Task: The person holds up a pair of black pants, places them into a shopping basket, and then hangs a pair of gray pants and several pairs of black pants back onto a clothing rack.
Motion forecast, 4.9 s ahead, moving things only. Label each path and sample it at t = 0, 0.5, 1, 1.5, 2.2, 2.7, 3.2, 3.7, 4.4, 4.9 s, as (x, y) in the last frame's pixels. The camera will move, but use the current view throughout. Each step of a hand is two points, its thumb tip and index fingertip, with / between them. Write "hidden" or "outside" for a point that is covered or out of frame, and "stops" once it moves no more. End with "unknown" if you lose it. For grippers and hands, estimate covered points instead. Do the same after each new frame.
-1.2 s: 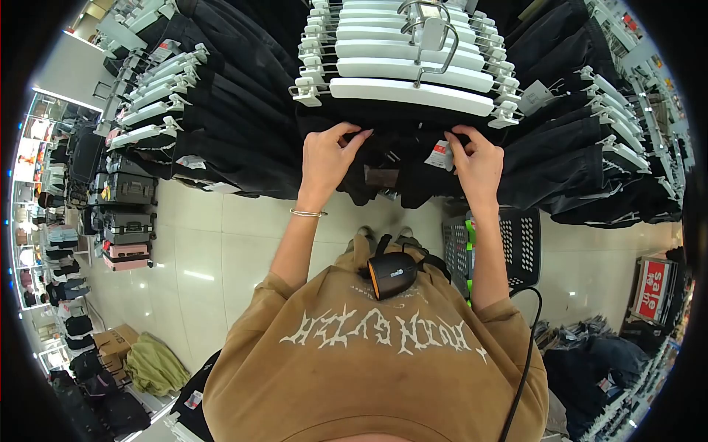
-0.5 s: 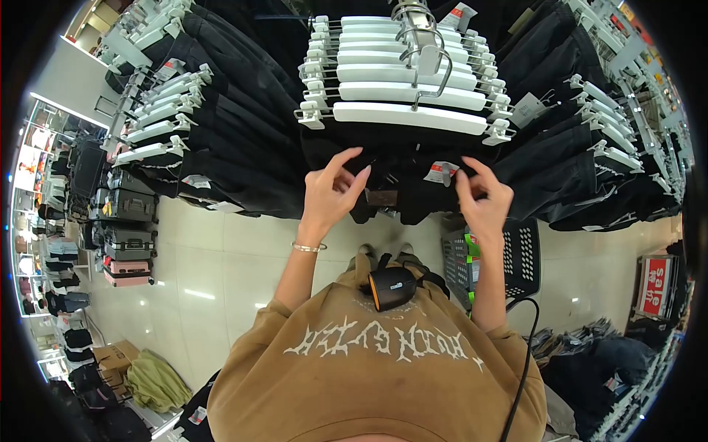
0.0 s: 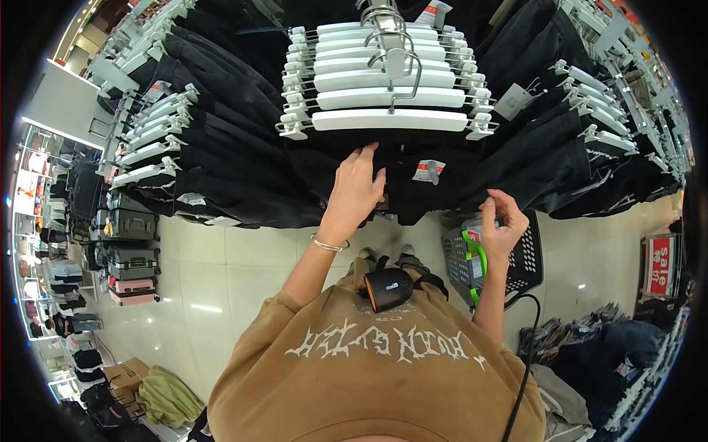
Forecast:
left hand: (380, 168)/(374, 145) (379, 192)/(383, 180) (384, 190)/(382, 174) (357, 181)/(358, 175) (335, 174)/(336, 160) (317, 168)/(313, 161) (305, 172)/(305, 162) (306, 172)/(307, 162) (296, 175)/(291, 166) (301, 178)/(285, 164)
right hand: (491, 198)/(489, 190) (476, 192)/(476, 186) (412, 194)/(409, 169) (427, 173)/(424, 169) (438, 166)/(433, 144) (461, 173)/(464, 164) (479, 170)/(476, 163) (486, 171)/(483, 164) (488, 169)/(496, 157) (489, 167)/(503, 155)

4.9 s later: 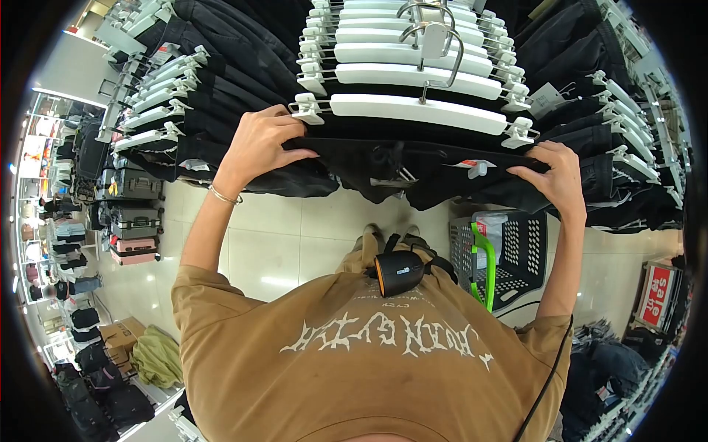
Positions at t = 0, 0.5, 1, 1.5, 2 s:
black pants with red and white tag: (412, 164) (409, 164) (407, 162) (408, 155) (382, 159)
left hand: (310, 154)/(295, 137) (319, 150)/(312, 139) (318, 151)/(287, 121) (319, 137)/(312, 118) (301, 162)/(285, 134)
right hand: (515, 169)/(531, 159) (510, 168)/(516, 155) (510, 170)/(517, 143) (502, 157)/(514, 139) (510, 171)/(526, 146)

